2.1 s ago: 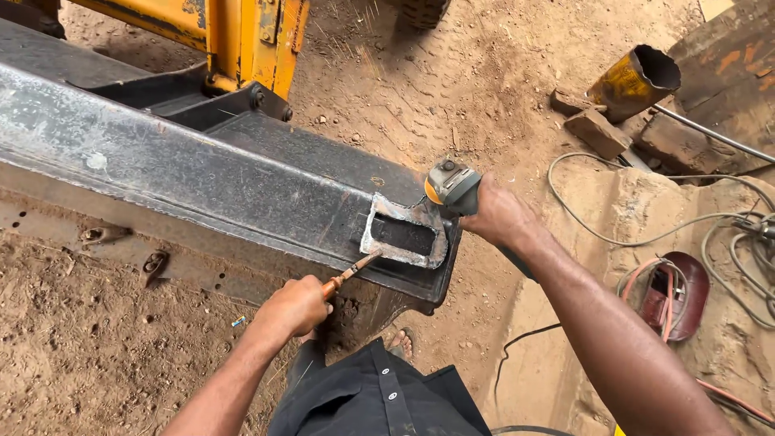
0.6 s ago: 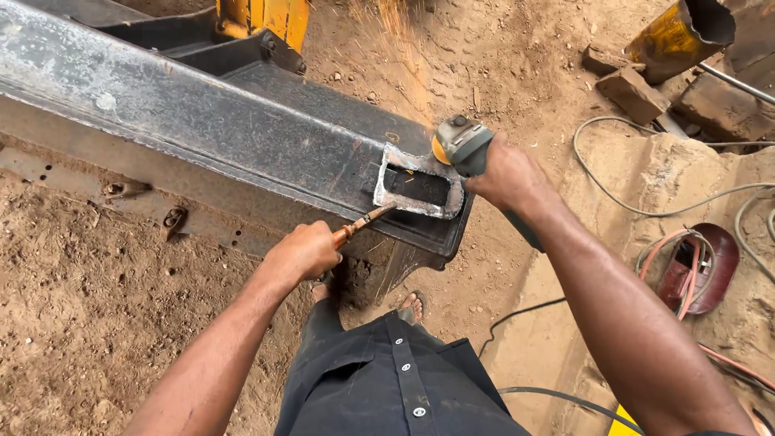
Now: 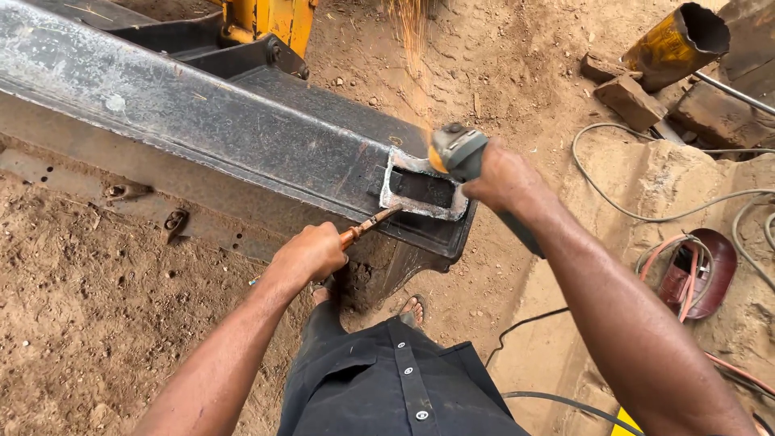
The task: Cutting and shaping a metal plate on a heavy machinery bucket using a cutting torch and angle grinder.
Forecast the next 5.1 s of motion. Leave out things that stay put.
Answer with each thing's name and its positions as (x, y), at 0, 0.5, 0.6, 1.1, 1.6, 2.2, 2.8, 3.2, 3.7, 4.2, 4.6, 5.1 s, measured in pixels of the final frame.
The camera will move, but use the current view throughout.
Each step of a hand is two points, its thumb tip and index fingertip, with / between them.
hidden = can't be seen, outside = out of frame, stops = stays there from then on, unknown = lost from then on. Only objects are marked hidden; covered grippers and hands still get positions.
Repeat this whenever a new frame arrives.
grey-green angle grinder with orange disc: (472, 165) (446, 166) (429, 161) (443, 169) (436, 158) (472, 204) (440, 200) (443, 201) (451, 193) (441, 177) (511, 198) (498, 207)
metal plate with rectangular cutout: (424, 187) (414, 188) (409, 187) (408, 190) (407, 189) (408, 184) (402, 185) (400, 186) (404, 190) (407, 189) (416, 191) (417, 186)
right hand: (470, 191)/(491, 159) (442, 196)/(458, 166) (430, 187)/(448, 161) (437, 189)/(443, 154) (435, 184)/(454, 158) (462, 225)/(499, 200) (432, 228)/(468, 199) (433, 227)/(469, 198) (436, 219)/(470, 193) (430, 203)/(464, 175) (500, 227)/(538, 194) (487, 232)/(526, 198)

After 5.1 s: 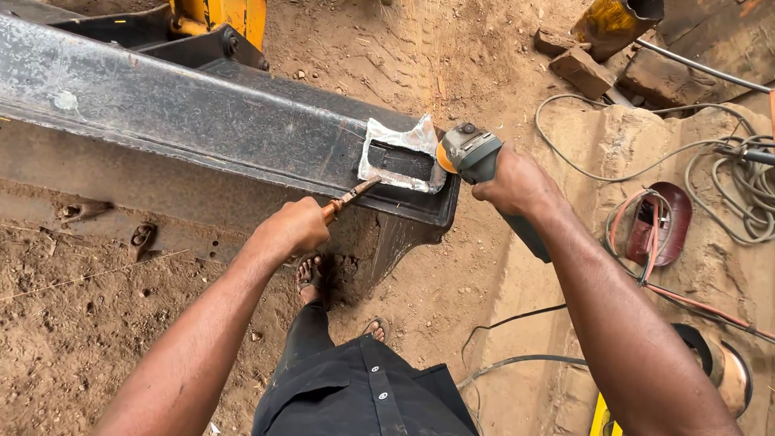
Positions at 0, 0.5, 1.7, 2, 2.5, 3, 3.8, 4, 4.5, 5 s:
grey-green angle grinder with orange disc: (484, 167) (476, 163) (481, 167) (453, 170) (468, 173) (460, 170) (448, 154) (437, 154) (416, 148) (416, 147)
orange-handled pliers: (341, 201) (341, 198) (316, 247) (323, 257) (325, 252) (334, 213) (323, 215) (303, 225) (290, 223) (287, 219)
metal plate with rectangular cutout: (402, 157) (396, 149) (367, 177) (367, 180) (369, 182) (378, 156) (366, 155) (351, 161) (342, 163) (340, 162)
left hand: (317, 233)/(312, 228) (316, 231)/(312, 225) (310, 279)/(295, 293) (325, 283)/(310, 290) (335, 273)/(316, 293) (337, 232)/(318, 245) (325, 236)/(306, 252) (299, 251)/(284, 268) (286, 244)/(270, 262) (282, 242)/(264, 258)
right hand: (477, 192)/(509, 156) (470, 191)/(495, 170) (474, 193)/(484, 177) (446, 198)/(461, 182) (460, 201)/(474, 181) (454, 192)/(478, 167) (443, 177)/(471, 147) (434, 181)/(460, 151) (419, 174)/(442, 131) (419, 174)/(439, 136)

